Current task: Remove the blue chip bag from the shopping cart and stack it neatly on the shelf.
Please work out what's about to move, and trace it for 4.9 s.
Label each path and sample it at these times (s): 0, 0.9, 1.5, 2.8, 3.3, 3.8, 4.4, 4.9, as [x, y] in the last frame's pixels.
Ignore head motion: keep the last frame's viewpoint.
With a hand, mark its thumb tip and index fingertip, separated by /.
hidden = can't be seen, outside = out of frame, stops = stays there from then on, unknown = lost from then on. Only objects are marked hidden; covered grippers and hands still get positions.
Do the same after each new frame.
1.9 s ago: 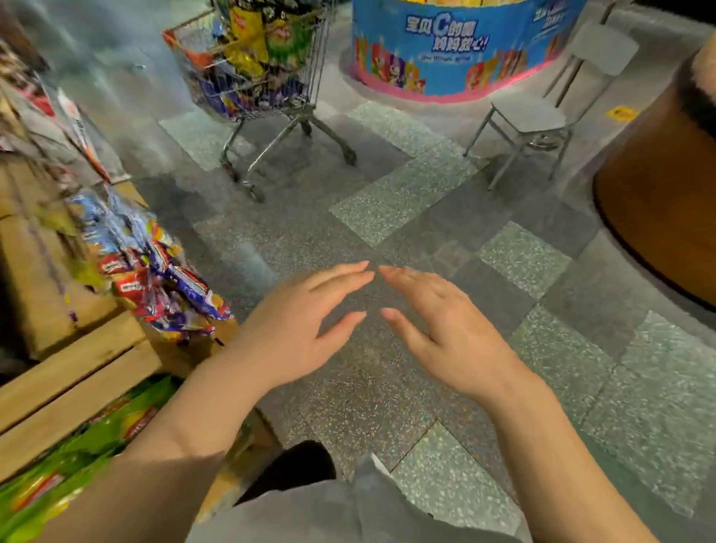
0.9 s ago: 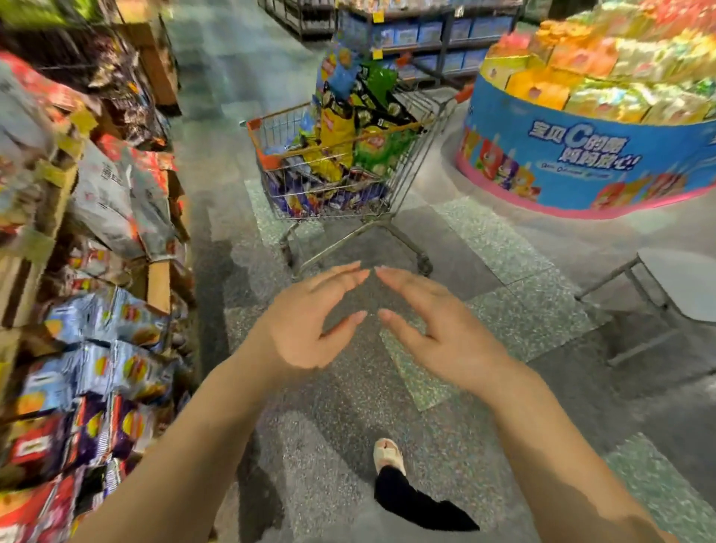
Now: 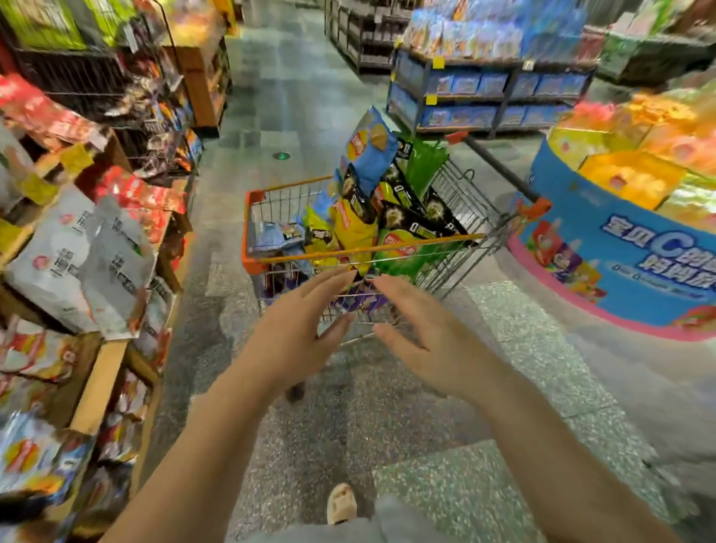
blue Lay's lime chip bag: [369, 149] [369, 149] [369, 141] [379, 139] [359, 103] [282, 71] [81, 163] outside
left hand: [354, 313]/[359, 266] [350, 137]/[349, 120] [342, 168]/[354, 128] [354, 165]/[356, 133] [337, 142]/[335, 98] [273, 134]/[257, 72] [138, 276]/[26, 189] outside
right hand: [373, 324]/[369, 271] [347, 139]/[352, 117] [354, 157]/[371, 133] [359, 162]/[378, 132] [349, 132]/[367, 97] [292, 109]/[298, 72] [156, 226]/[111, 153] outside

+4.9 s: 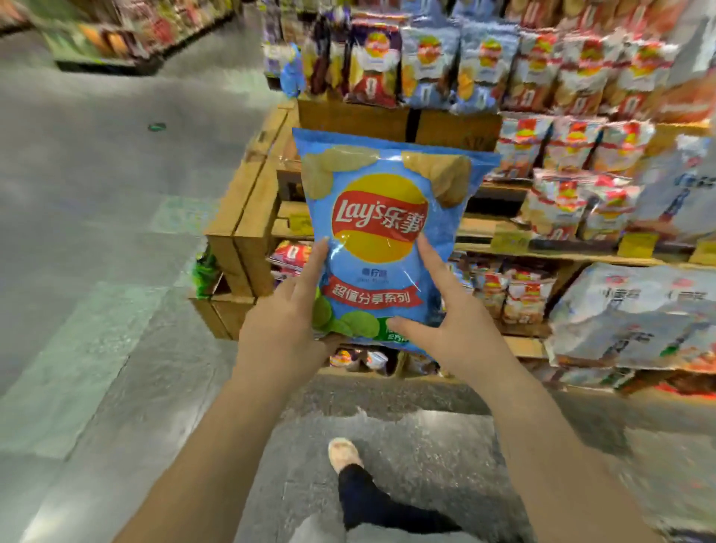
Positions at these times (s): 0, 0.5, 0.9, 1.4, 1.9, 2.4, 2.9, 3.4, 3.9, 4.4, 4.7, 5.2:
blue Lay's lime chip bag: [380, 235] [239, 116] [119, 103] [29, 70] [42, 45] [68, 8] outside outside [259, 14] [284, 54] [294, 75] [299, 87]
left hand: [352, 333]/[325, 233] [235, 207]/[193, 121] [138, 193]/[78, 113] [48, 144]/outside [43, 100]/[8, 42] [62, 54]/[42, 4] [136, 22]/outside [207, 22]/outside [240, 27]/outside [269, 58]/[275, 36] [279, 77]/[288, 58] [281, 83]/[292, 65]
right hand: [389, 317]/[421, 233] [261, 185]/[270, 114] [159, 160]/[146, 94] [65, 117]/[56, 64] [59, 83]/[64, 45] [73, 38]/[80, 5] [142, 12]/outside [206, 12]/outside [240, 25]/[246, 4] [265, 55]/[274, 40] [276, 72]/[285, 63] [281, 89]/[291, 80]

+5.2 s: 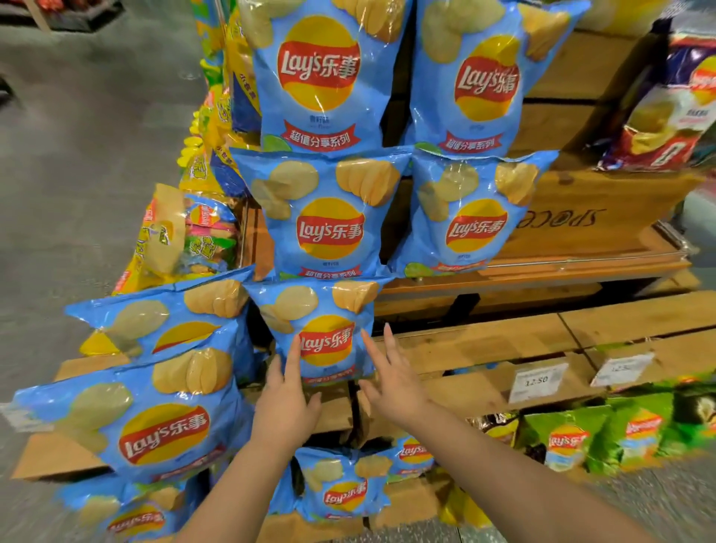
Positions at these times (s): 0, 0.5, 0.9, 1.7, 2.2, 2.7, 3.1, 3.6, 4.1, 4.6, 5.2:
left hand: [320, 386]/[291, 331] [533, 425]/[528, 353] unknown
right hand: [359, 376]/[366, 324] [522, 427]/[513, 359] unknown

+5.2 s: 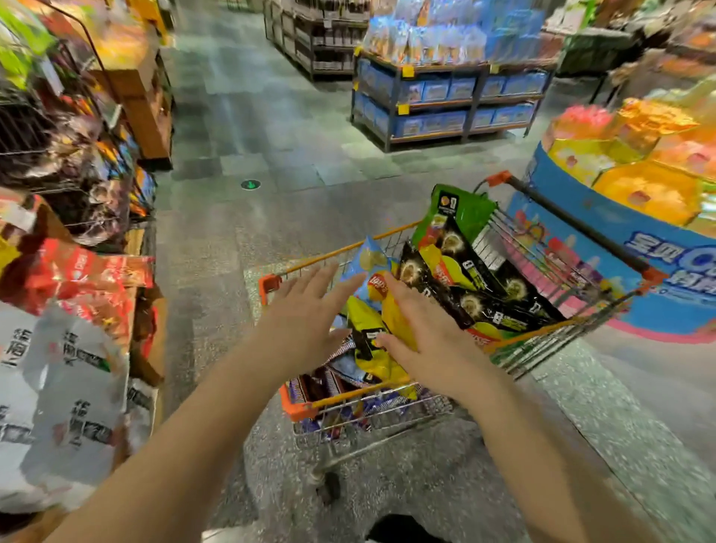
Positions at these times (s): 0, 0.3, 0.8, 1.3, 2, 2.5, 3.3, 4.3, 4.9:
blue Lay's lime chip bag: [368, 272] [368, 272] [368, 272] [367, 274] [365, 270] [348, 253] [318, 201] hidden hidden
left hand: [353, 320]/[363, 260] [357, 278]/[371, 224] [330, 296]/[359, 266] [344, 306]/[358, 270] [335, 320]/[356, 282] [318, 302]/[329, 261] [307, 247]/[285, 220] unknown
right hand: [378, 332]/[383, 269] [365, 279]/[383, 231] [352, 276]/[374, 247] [355, 293]/[377, 266] [357, 288]/[376, 262] [346, 295]/[372, 254] [334, 264]/[352, 201] outside unknown

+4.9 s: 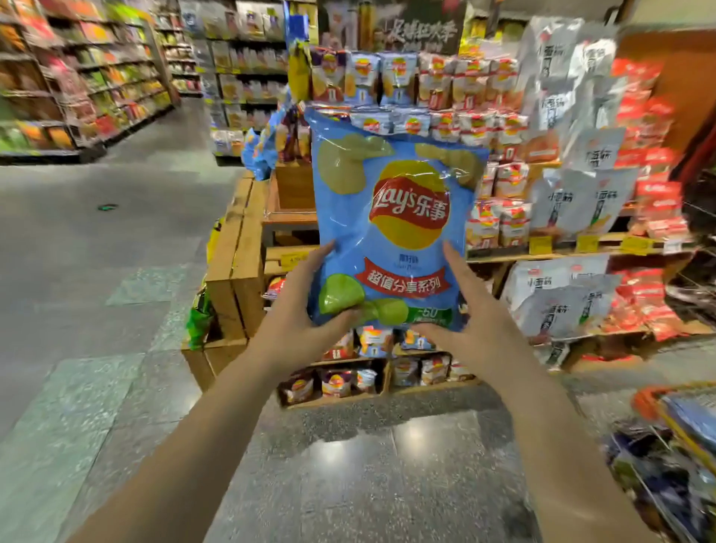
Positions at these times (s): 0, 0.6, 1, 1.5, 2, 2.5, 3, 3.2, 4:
blue Lay's lime chip bag: [395, 222] [179, 211] [108, 212] [92, 148] [112, 137] [186, 135] [252, 140] [276, 148] [298, 214]
left hand: [364, 307]/[339, 243] outside outside outside [7, 139]/outside [93, 123]/[79, 92] [160, 99]/[162, 85] [186, 105]/[190, 90] [235, 153]/[249, 142]
right hand: [410, 327]/[441, 239] [84, 288]/[75, 204] outside [7, 158]/outside [24, 137]/[20, 97] [105, 123]/[106, 93] [176, 116]/[183, 95] [197, 121]/[204, 102] [233, 155]/[240, 145]

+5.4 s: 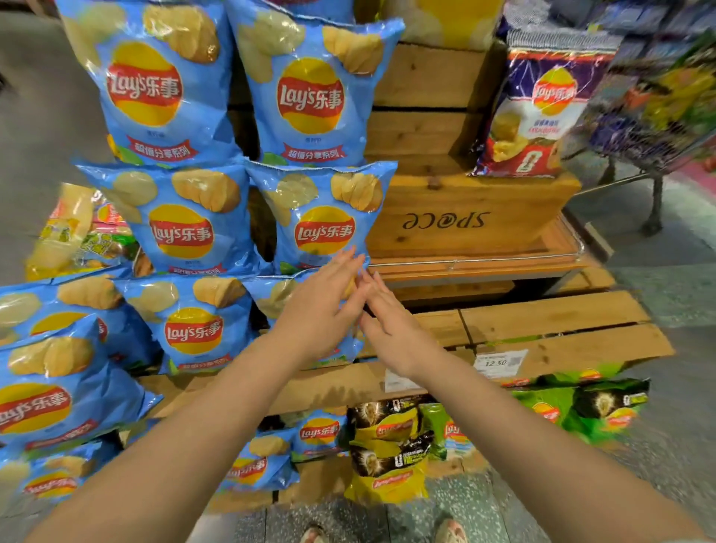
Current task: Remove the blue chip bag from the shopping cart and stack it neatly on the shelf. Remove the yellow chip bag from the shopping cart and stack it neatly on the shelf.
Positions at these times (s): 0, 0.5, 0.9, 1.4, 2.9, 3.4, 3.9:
left hand: [367, 282]/[366, 248] outside outside outside outside outside outside
right hand: [354, 306]/[354, 270] outside outside outside outside outside outside

